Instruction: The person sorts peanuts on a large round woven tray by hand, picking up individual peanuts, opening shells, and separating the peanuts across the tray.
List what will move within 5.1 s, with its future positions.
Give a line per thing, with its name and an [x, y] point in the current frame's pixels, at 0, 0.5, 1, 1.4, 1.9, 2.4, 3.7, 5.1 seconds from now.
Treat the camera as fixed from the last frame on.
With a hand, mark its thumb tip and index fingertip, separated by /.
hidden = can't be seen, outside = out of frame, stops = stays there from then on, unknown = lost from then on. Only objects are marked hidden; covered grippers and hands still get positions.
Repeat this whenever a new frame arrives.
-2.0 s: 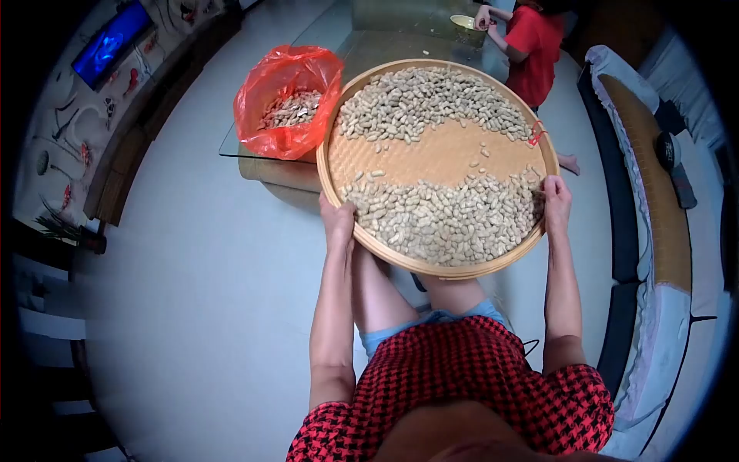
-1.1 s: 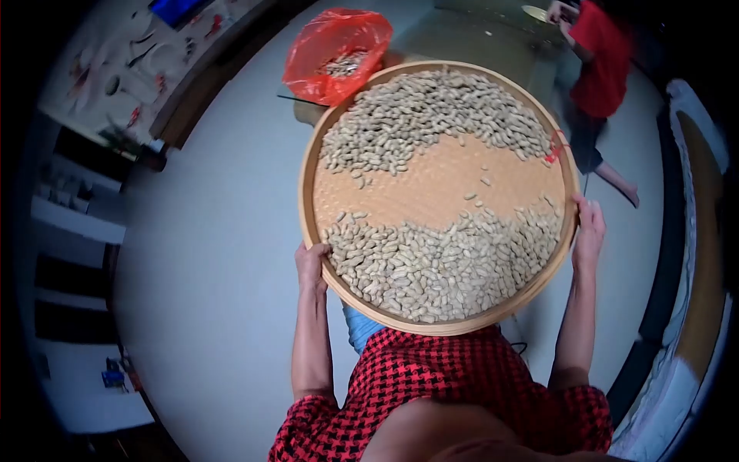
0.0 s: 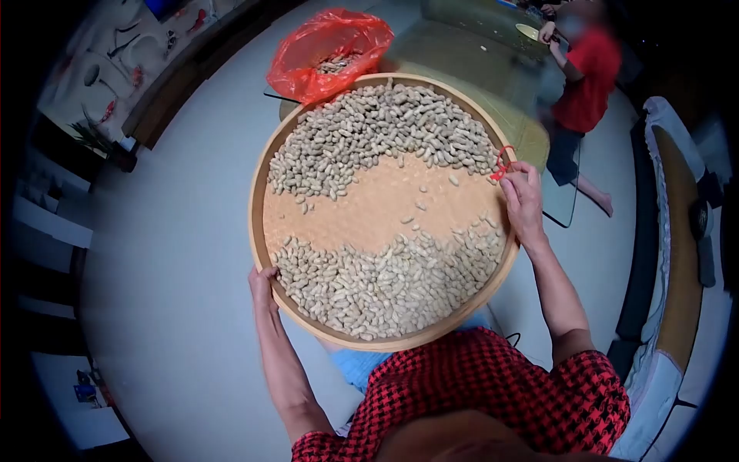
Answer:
peanut in shell: hidden hidden hidden [376, 197] [371, 246] hidden hidden hidden
left hand: [274, 270]/[274, 259] [261, 257]/[255, 252] [284, 244]/[279, 233] [360, 226]/[360, 215] [334, 229]/[333, 222] [334, 229]/[334, 220] [347, 208]/[348, 211] [333, 207]/[340, 210]
right hand: [510, 179]/[508, 178] [366, 92]/[364, 93] [397, 148]/[405, 149] [383, 197]/[385, 194] [375, 244]/[372, 239] [353, 159]/[358, 154] [351, 206]/[349, 205] [345, 197]/[340, 202]

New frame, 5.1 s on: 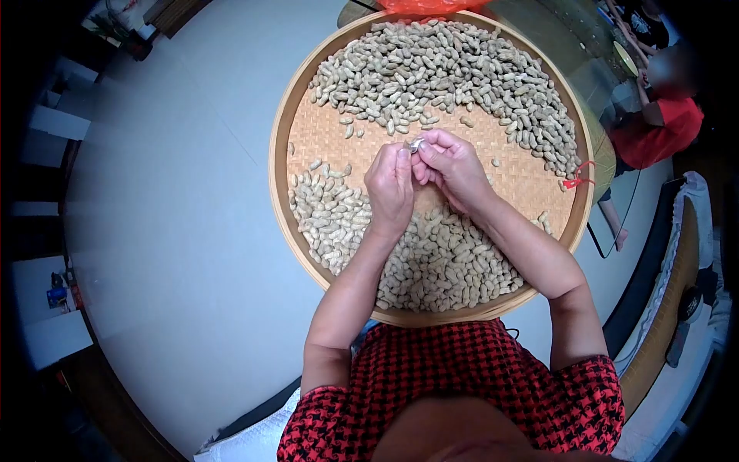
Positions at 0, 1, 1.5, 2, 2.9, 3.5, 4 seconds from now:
peanut in shell: [416, 146] [416, 160] [423, 168] [407, 169] hidden hidden hidden
left hand: [405, 149]/[410, 154] [413, 170]/[414, 162] [416, 173]/[418, 157] [406, 175]/[400, 170] [344, 178]/[344, 171] [338, 183]/[339, 178] [345, 181]/[346, 176]
right hand: [424, 142]/[413, 144] [419, 159]/[410, 151] [421, 172]/[405, 164] [418, 163]/[408, 164] [384, 184]/[384, 183] [383, 189]/[382, 189] outside

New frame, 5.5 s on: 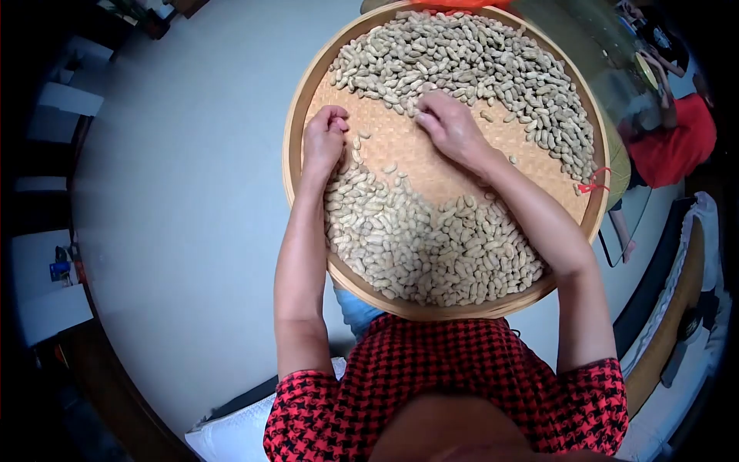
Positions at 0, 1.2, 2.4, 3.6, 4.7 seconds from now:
peanut in shell: hidden [432, 127] [446, 143] [453, 167] hidden
left hand: [338, 122]/[346, 116] [387, 146]/[386, 142] [397, 142]/[397, 135] [401, 134]/[405, 137] [429, 197]/[436, 189]
right hand: [421, 116]/[423, 112] [433, 126]/[432, 125] [446, 147]/[449, 142] [454, 160]/[445, 163] [458, 189]/[454, 188]

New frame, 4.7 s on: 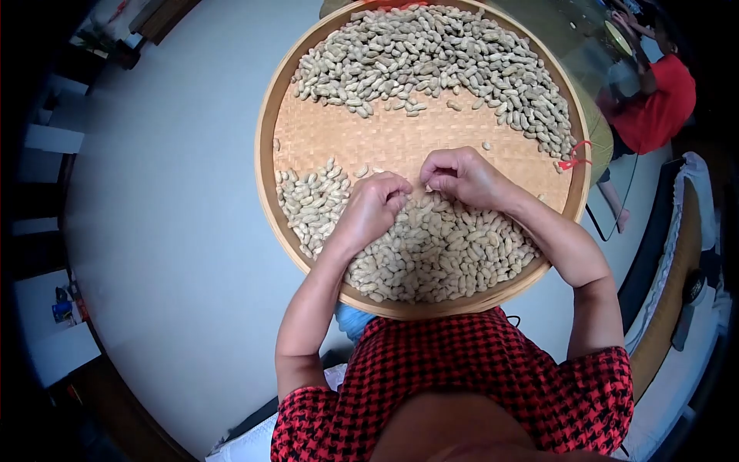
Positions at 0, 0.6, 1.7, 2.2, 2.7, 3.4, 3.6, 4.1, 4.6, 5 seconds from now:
peanut in shell: hidden hidden [453, 148] [427, 158] [428, 156] [429, 152] [428, 150] hidden hidden hidden
left hand: [403, 196]/[409, 187] [397, 177]/[397, 172] [438, 178]/[439, 173] [425, 158]/[427, 147] [425, 158]/[424, 151] [422, 146]/[431, 163] [418, 142]/[430, 159] [425, 158]/[422, 164] [378, 163]/[381, 158] [395, 169]/[397, 164]
right hand: [431, 184]/[426, 183] [418, 113]/[414, 109] [453, 143]/[447, 145] [431, 155]/[427, 162] [432, 155]/[427, 151] [438, 150]/[430, 149] [439, 148]/[430, 144] [434, 141]/[422, 144] [436, 25]/[431, 22] [460, 172]/[460, 165]

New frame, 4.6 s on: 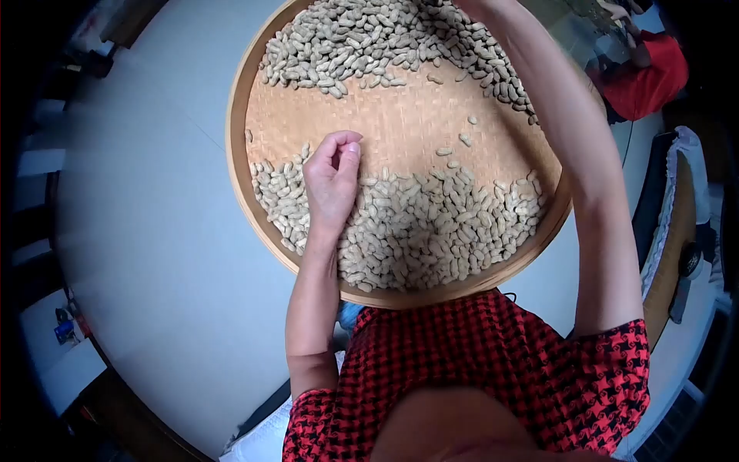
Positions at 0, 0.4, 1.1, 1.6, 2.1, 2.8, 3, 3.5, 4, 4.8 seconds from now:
left hand: [355, 147]/[358, 140] [373, 152]/[376, 146] [401, 173]/[398, 171] [387, 183]/[380, 182] [388, 188]/[386, 184] [391, 116]/[397, 118] [396, 110]/[403, 119] [391, 110]/[401, 130] [393, 112]/[400, 125] [403, 115]/[405, 120]
right hand: outside [445, 150]/[445, 142] [447, 167]/[444, 156] [438, 182]/[441, 177] [434, 137]/[437, 131] [412, 114]/[400, 103] [413, 107]/[408, 107] [411, 112]/[403, 114] [410, 108]/[400, 109] [417, 107]/[400, 108]

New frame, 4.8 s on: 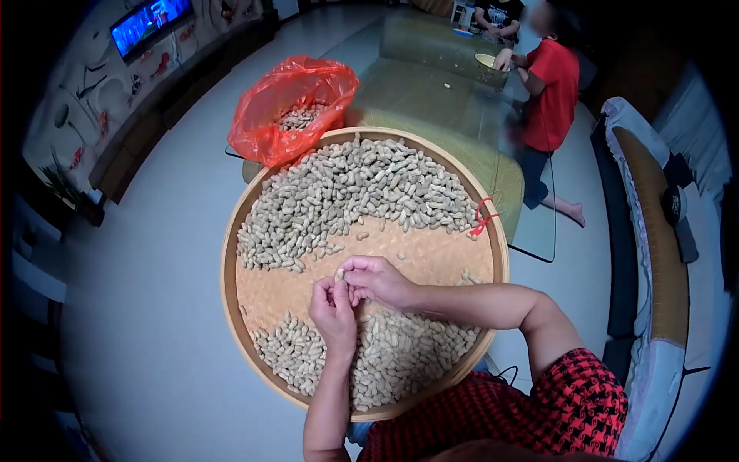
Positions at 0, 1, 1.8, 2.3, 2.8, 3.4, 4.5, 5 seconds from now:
right hand: [345, 272]/[336, 275] [344, 287]/[339, 285] [347, 291]/[339, 285] [351, 290]/[341, 287] [349, 291]/[341, 286] [352, 289]/[341, 286] [348, 274]/[340, 278] [353, 281]/[345, 279]

